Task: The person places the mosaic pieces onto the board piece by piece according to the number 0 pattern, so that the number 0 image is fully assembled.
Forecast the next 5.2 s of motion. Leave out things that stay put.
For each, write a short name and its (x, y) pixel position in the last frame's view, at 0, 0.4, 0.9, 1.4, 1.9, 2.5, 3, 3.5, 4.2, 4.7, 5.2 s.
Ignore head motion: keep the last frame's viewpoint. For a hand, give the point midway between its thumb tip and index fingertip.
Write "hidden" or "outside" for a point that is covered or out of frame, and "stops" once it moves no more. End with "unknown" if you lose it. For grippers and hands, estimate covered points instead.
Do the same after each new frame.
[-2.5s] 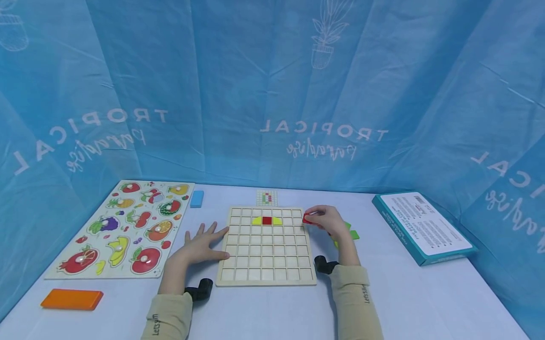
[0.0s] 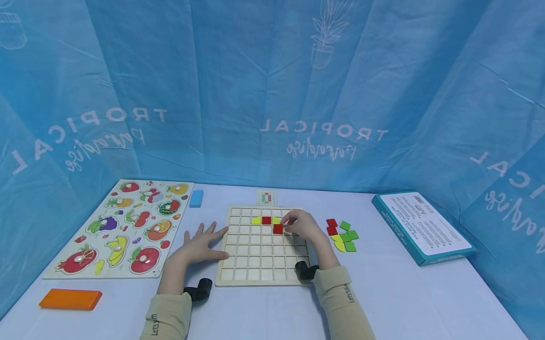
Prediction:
red square tile: (332, 230) (332, 230) (332, 230) (332, 230) (332, 230) (332, 230) (331, 230) (331, 229) (320, 221) (310, 218) (301, 220)
right hand: (278, 227) (284, 225) (281, 227) (287, 222) (301, 218) (318, 221) (323, 229) (321, 229) (315, 218) (305, 214) (296, 216)

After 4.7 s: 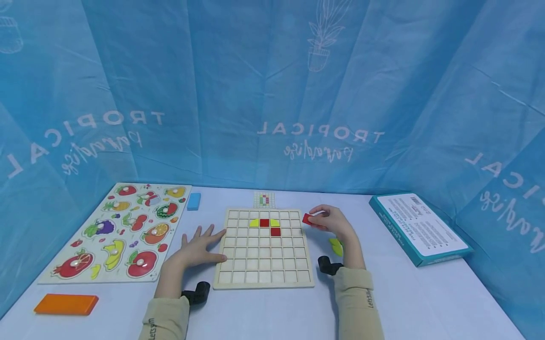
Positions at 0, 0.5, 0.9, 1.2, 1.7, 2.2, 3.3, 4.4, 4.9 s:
red square tile: (307, 219) (299, 221) (289, 226) (281, 231) (277, 236) (276, 240) stops
right hand: (303, 215) (294, 217) (283, 222) (276, 227) (274, 233) (274, 237) (279, 233) (300, 221) (310, 219)

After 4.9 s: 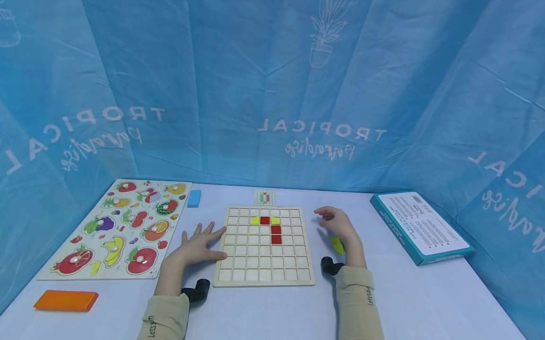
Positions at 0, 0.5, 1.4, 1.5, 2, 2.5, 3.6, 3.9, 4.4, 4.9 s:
red square tile: hidden hidden (331, 221) (330, 224) (327, 225) (316, 219) (284, 231) (280, 241) (276, 247) (277, 249)
right hand: (311, 217) (318, 218) (322, 222) (322, 223) (318, 223) (309, 215) (277, 230) (274, 238) (274, 244) (273, 246)

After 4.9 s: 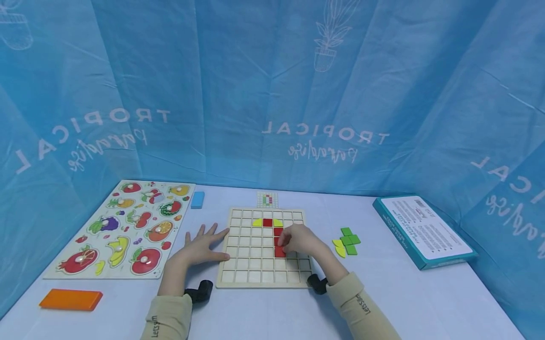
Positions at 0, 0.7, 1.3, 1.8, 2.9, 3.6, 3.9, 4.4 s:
right hand: (275, 248) (276, 249) (287, 236) (312, 230) (330, 244) (331, 246) (330, 245) (324, 234)

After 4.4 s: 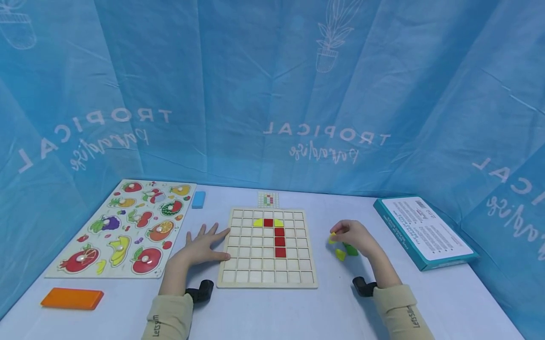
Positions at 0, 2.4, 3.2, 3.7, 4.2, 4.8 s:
yellow quarter-circle tile: (333, 237) (301, 242) (283, 260) (280, 262) stops
right hand: (325, 234) (293, 238) (280, 256) (278, 260) (278, 261) (284, 254)

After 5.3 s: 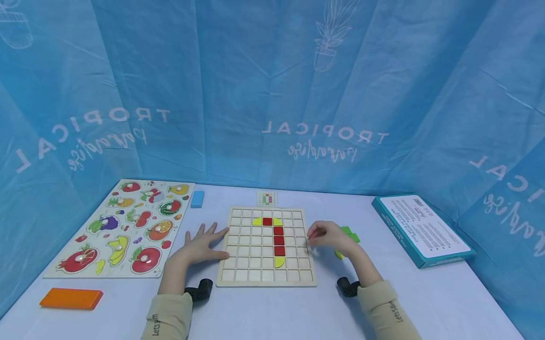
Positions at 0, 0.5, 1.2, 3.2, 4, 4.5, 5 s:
green square tile: (354, 237) (354, 237) (354, 237) (346, 227) (328, 224) (313, 226) (300, 230)
right hand: (301, 239) (318, 234) (334, 228) (340, 224) (322, 221) (308, 223) (295, 226)

